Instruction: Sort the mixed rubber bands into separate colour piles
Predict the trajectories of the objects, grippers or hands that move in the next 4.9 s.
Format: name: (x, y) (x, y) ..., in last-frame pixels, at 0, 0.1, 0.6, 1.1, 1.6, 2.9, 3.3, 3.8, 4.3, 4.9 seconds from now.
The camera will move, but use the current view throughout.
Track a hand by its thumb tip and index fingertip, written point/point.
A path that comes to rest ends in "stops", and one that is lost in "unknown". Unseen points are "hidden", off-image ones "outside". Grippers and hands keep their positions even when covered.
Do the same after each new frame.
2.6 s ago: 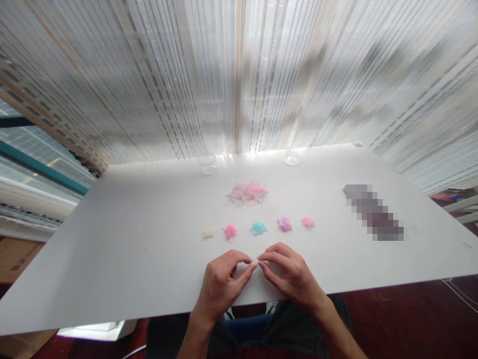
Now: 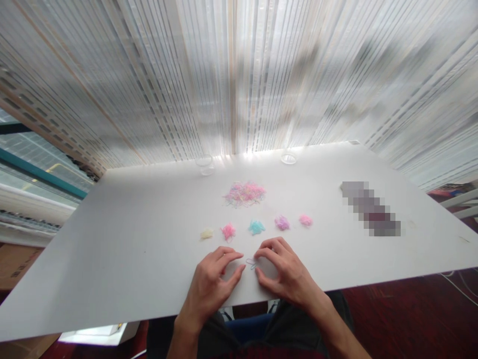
left hand: (239, 263)/(242, 257) (244, 263)/(247, 257) (248, 258)/(252, 260) (248, 258)/(251, 257) (248, 258)/(251, 257) (249, 259)/(252, 257) (249, 259)/(251, 259) (249, 259)/(251, 260) (248, 258)/(250, 259) (247, 258)/(249, 257)
right hand: (260, 266)/(254, 260) (260, 265)/(254, 262) (258, 261)/(253, 257) (261, 257)/(255, 256) (262, 257)/(256, 256) (261, 259)/(254, 258) (261, 257)/(255, 258) (262, 257)/(256, 258) (262, 255)/(258, 258) (267, 252)/(263, 254)

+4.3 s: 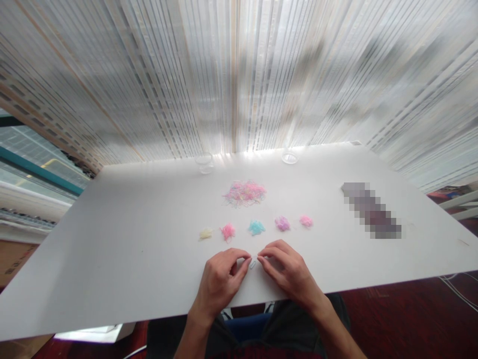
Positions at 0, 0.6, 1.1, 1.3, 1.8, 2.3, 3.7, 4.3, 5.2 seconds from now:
purple rubber band: hidden (262, 251) (287, 222) (288, 223) (288, 230) (288, 238) (291, 235) (288, 234) hidden
right hand: (262, 256)/(258, 259) (268, 253)/(263, 255) (290, 223)/(287, 223) (290, 223)/(287, 221) (271, 255)/(263, 252) (259, 261)/(255, 264) (295, 234)/(292, 235) (292, 239)/(287, 237) (260, 261)/(255, 261)

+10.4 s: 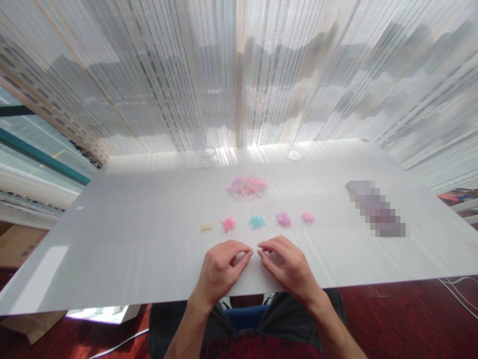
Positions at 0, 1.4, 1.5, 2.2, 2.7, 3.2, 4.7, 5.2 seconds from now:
left hand: (249, 252)/(251, 254) (248, 190)/(249, 181) (254, 190)/(255, 180) (260, 185)/(263, 187) (257, 177)/(258, 178) (252, 179)/(254, 180) (246, 177)/(252, 178) (248, 180)/(251, 182)
right hand: (264, 250)/(258, 249) (279, 239)/(271, 242) (278, 239)/(272, 243) (278, 242)/(272, 245) (277, 242)/(271, 245) stops

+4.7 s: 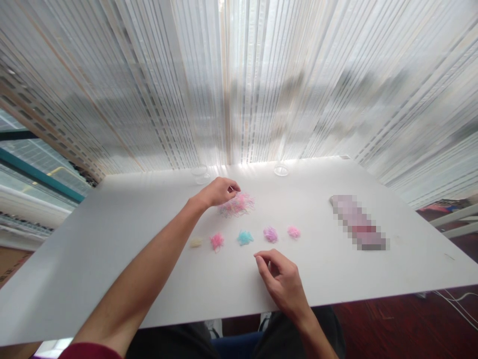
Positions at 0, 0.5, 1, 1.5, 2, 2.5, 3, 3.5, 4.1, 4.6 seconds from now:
small bunch of pink and purple rubber bands: hidden hidden (240, 196) (240, 197) (251, 251) (247, 264) (243, 269) stops
left hand: (234, 193)/(240, 194) (237, 196)/(239, 198) (240, 194)/(239, 199) (239, 197)/(240, 200) (247, 251)/(252, 251) (243, 264)/(247, 263) (238, 268)/(242, 267) stops
right hand: (259, 257)/(254, 261) (259, 256)/(254, 261) (257, 257)/(253, 262) (256, 258)/(253, 263) (252, 264)/(253, 249) (252, 263)/(248, 264) (251, 262)/(247, 262) stops

